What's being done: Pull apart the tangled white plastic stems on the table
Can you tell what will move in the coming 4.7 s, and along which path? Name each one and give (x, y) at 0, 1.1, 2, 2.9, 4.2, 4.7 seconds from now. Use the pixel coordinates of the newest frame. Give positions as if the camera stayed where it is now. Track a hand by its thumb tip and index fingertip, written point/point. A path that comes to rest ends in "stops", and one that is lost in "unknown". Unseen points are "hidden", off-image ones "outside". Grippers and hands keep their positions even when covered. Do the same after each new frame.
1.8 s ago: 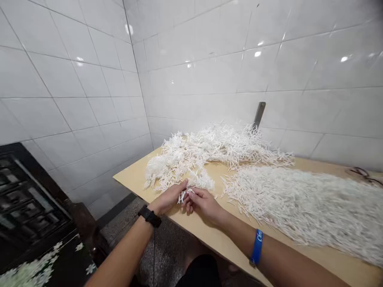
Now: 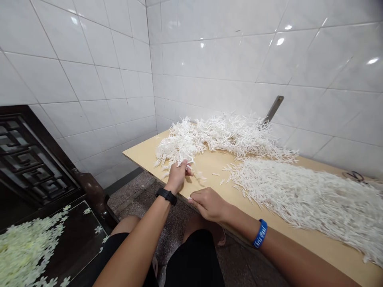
small tangled clump of white plastic stems: (186, 162) (193, 163) (195, 165) (198, 170) (200, 169) (200, 167)
left hand: (191, 160)/(194, 168) (198, 164)/(202, 165) (199, 168)/(197, 167) (192, 159)/(194, 165) (200, 168)/(198, 172) (204, 171)/(196, 180)
right hand: (191, 195)/(196, 204) (196, 178)/(203, 185) (220, 168)/(216, 166) (205, 174)/(198, 171) (203, 175)/(200, 178) (205, 174)/(200, 174)

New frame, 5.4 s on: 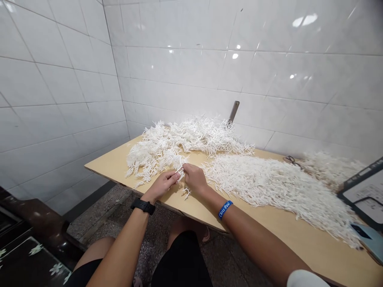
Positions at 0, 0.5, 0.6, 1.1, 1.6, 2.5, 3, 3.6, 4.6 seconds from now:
small tangled clump of white plastic stems: (180, 168) (189, 161) (195, 156) (217, 152) (224, 152) (191, 166) (197, 153) (200, 150) (200, 167)
left hand: (182, 177)/(173, 188) (183, 178)/(184, 184) (185, 179)/(184, 186) (195, 176)/(197, 177) (217, 168)/(209, 160) (198, 176)/(194, 184) (198, 184)/(195, 197) (196, 170)/(196, 167) (191, 179)/(192, 187)
right hand: (191, 169)/(187, 172) (196, 163)/(190, 162) (201, 160)/(194, 158) (217, 153)/(211, 151) (224, 151)/(218, 153) (190, 169)/(187, 170) (201, 157)/(201, 165) (207, 155)/(201, 157) (198, 157)/(195, 154)

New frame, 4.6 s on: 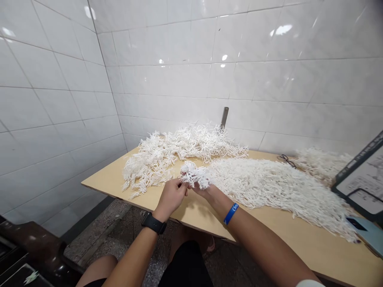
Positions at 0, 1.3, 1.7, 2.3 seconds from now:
small tangled clump of white plastic stems: (194, 175) (203, 164) (204, 180) (218, 172)
left hand: (186, 187)/(187, 195) (186, 168)/(193, 177) (197, 184)/(197, 195) (194, 195)/(198, 193)
right hand: (191, 165)/(189, 162) (199, 164)/(199, 169) (201, 165)/(202, 170) (228, 146)/(232, 147)

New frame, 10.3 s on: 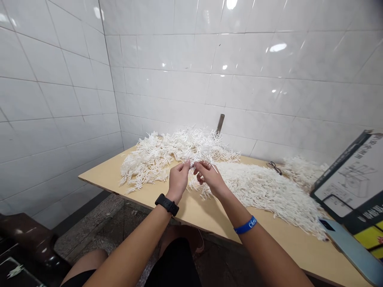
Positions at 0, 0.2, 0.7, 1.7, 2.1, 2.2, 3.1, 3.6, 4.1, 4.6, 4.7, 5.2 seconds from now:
small tangled clump of white plastic stems: (194, 163) (191, 167) (191, 152) (207, 159) (209, 161) (209, 163) (204, 161) (202, 159) (205, 162) (211, 165) (212, 166) (216, 168)
left hand: (191, 160)/(188, 174) (192, 159)/(196, 168) (188, 144)/(192, 150) (206, 154)/(210, 163) (207, 155)/(213, 161) (208, 156)/(214, 161) (201, 150)/(206, 157) (206, 156)/(209, 165) (208, 159)/(213, 163) (202, 164)/(209, 160) (203, 164)/(209, 161) (205, 164)/(210, 162)
right hand: (194, 162)/(194, 170) (192, 163)/(192, 171) (200, 168)/(201, 177) (217, 171)/(211, 168) (213, 167)/(208, 166) (215, 167)/(209, 165) (211, 172)/(208, 178) (212, 172)/(208, 168) (214, 168)/(212, 166) (207, 171)/(212, 163) (208, 171)/(211, 165) (210, 168)/(209, 170)

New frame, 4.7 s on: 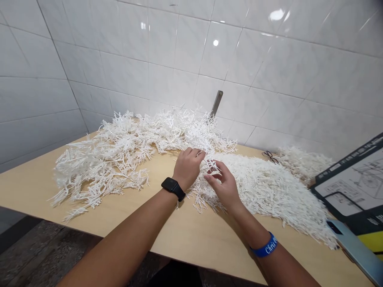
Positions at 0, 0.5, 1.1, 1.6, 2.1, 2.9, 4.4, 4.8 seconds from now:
small tangled clump of white plastic stems: (210, 164) (217, 168) (215, 169) (214, 167) (213, 169) (211, 163) (201, 152) (203, 157)
left hand: (196, 161)/(204, 157) (200, 161)/(206, 158) (213, 160)/(214, 177) (215, 160)/(224, 173) (215, 163)/(221, 175) (212, 159)/(223, 159) (199, 145)/(203, 151) (204, 150)/(210, 156)
right hand: (205, 175)/(209, 164) (209, 169)/(206, 171) (221, 162)/(211, 174) (226, 158)/(217, 170) (218, 163)/(209, 176) (209, 169)/(209, 164) (208, 177)/(202, 180) (215, 175)/(204, 168)

